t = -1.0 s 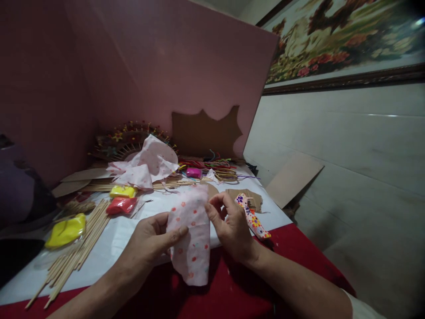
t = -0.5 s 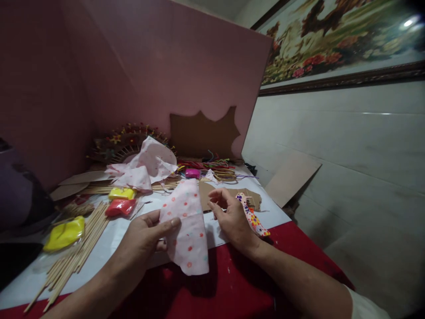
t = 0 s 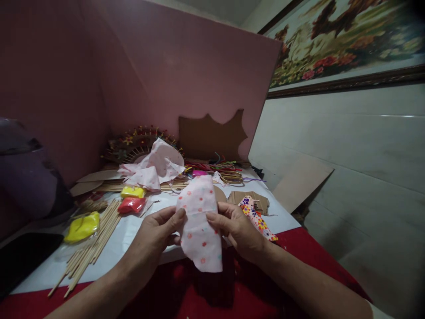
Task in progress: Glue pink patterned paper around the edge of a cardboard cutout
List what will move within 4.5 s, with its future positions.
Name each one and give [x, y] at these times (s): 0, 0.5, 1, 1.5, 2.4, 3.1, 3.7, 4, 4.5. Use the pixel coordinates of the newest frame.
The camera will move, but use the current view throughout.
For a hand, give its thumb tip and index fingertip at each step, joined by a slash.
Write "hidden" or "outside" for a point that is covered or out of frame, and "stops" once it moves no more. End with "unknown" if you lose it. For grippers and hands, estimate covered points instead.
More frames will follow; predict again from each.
cardboard semicircle covered in pink dotted paper: [200, 224] [197, 215] [189, 226] [181, 216] [198, 262] [177, 212] [168, 206] [169, 208] [175, 216]
left hand: [187, 210]/[192, 211] [209, 231]/[202, 198] [186, 204]/[189, 199] [175, 199]/[181, 195] [205, 234]/[217, 229] [191, 216]/[200, 211] [182, 209]/[190, 206] [184, 210]/[193, 209] [189, 217]/[197, 214]
right hand: [207, 215]/[205, 219] [199, 231]/[200, 233] [231, 208]/[221, 213] [203, 220]/[207, 223] [204, 224]/[207, 226] [221, 199]/[210, 220] [191, 233]/[196, 247] [195, 226]/[197, 242] [198, 229]/[200, 236]

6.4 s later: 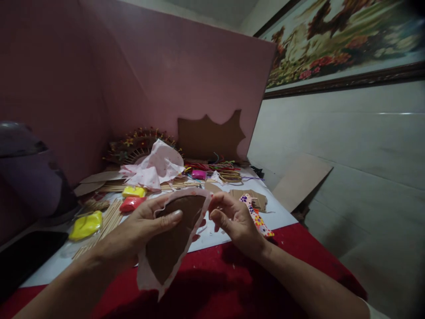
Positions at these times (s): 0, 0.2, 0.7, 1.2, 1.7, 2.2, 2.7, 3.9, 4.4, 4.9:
cardboard semicircle covered in pink dotted paper: [173, 237] [174, 239] [178, 245] [176, 248] [175, 246] [180, 255] [178, 251] [172, 239] [171, 242] [172, 243]
floral hot glue gun: [252, 212] [252, 212] [252, 212] [252, 212] [252, 212] [252, 212] [252, 212] [258, 189] [235, 206] [230, 207]
left hand: [189, 212]/[195, 193] [191, 215]/[198, 195] [196, 220]/[202, 202] [192, 219]/[199, 201] [190, 215]/[194, 194] [198, 226]/[205, 206] [198, 221]/[203, 204] [187, 210]/[186, 190] [188, 212]/[194, 195] [186, 215]/[194, 197]
right hand: [212, 212]/[207, 205] [210, 209]/[208, 208] [213, 206]/[212, 212] [219, 214]/[204, 206] [219, 215]/[212, 206] [205, 219]/[210, 230] [206, 217]/[205, 212] [249, 198]/[248, 213] [228, 218]/[235, 231] [221, 218]/[222, 226]

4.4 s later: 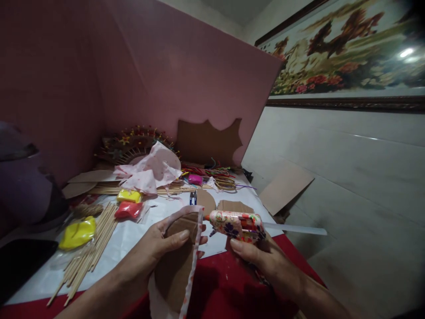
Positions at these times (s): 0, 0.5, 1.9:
floral hot glue gun: [238, 226] [232, 226] [228, 229]
right hand: [232, 240]/[237, 251] [226, 239]/[225, 245] [225, 242]/[216, 241]

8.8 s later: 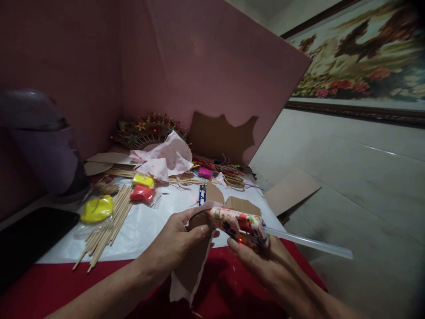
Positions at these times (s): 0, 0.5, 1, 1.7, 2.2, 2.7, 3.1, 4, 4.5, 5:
cardboard semicircle covered in pink dotted paper: [192, 253] [193, 255] [195, 250] [190, 242] [190, 244] [196, 242] [197, 242] [197, 249] [195, 253] [194, 253]
floral hot glue gun: [240, 226] [253, 227] [280, 206] [244, 214] [240, 207] [244, 201] stops
left hand: [216, 226]/[220, 208] [215, 227]/[219, 208] [211, 219]/[212, 202] [207, 212]/[201, 196] [208, 212]/[202, 198] [212, 218]/[213, 203] [212, 219]/[213, 204] [216, 224]/[219, 212] [216, 226]/[219, 215] [214, 222]/[215, 211]
right hand: [230, 238]/[222, 243] [240, 241]/[228, 233] [263, 208]/[259, 217] [248, 219]/[244, 211] [242, 213]/[241, 206] [233, 200]/[220, 206] [226, 202]/[219, 205] [228, 210]/[222, 212] [230, 221]/[220, 218] [236, 203]/[228, 206]

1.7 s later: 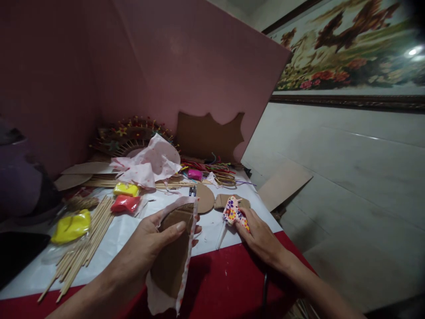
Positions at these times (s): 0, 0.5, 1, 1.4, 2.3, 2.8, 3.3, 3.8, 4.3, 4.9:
cardboard semicircle covered in pink dotted paper: [173, 254] [173, 256] [176, 255] [176, 255] [176, 264] [175, 267] [175, 267] [174, 271] [173, 276] [170, 277]
floral hot glue gun: [235, 214] [231, 207] [231, 202] stops
left hand: [189, 219]/[186, 201] [189, 220]/[187, 204] [192, 227]/[196, 208] [192, 228]/[197, 210] [197, 233]/[202, 217] [197, 234]/[203, 221] [196, 230]/[200, 216] [198, 233]/[203, 222] [200, 239]/[207, 229] [198, 237]/[203, 231]
right hand: [238, 219]/[235, 211] [233, 213]/[232, 206] [216, 204]/[202, 211] [207, 207]/[201, 211] [210, 216]/[204, 218] [214, 227]/[203, 224] [219, 206]/[212, 210] [203, 213]/[205, 226] [204, 221]/[191, 222] [214, 260]/[197, 217]

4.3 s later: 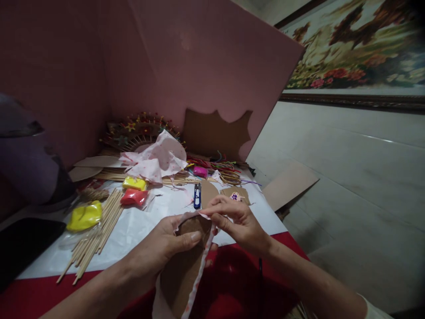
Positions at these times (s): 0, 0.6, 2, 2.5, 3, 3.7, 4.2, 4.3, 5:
left hand: [209, 233]/[215, 225] [207, 232]/[211, 226] [199, 228]/[212, 223] [200, 231]/[212, 224] [202, 232]/[214, 228] [206, 233]/[211, 222] [206, 231]/[210, 220] [208, 231]/[210, 223] [211, 240]/[212, 232]
right hand: [213, 217]/[200, 217] [223, 254]/[206, 212] [216, 210]/[215, 218] [217, 212]/[218, 221] [216, 206]/[221, 220] [226, 198]/[218, 221] [219, 206]/[216, 228] [230, 200]/[215, 224] [218, 212]/[214, 231]

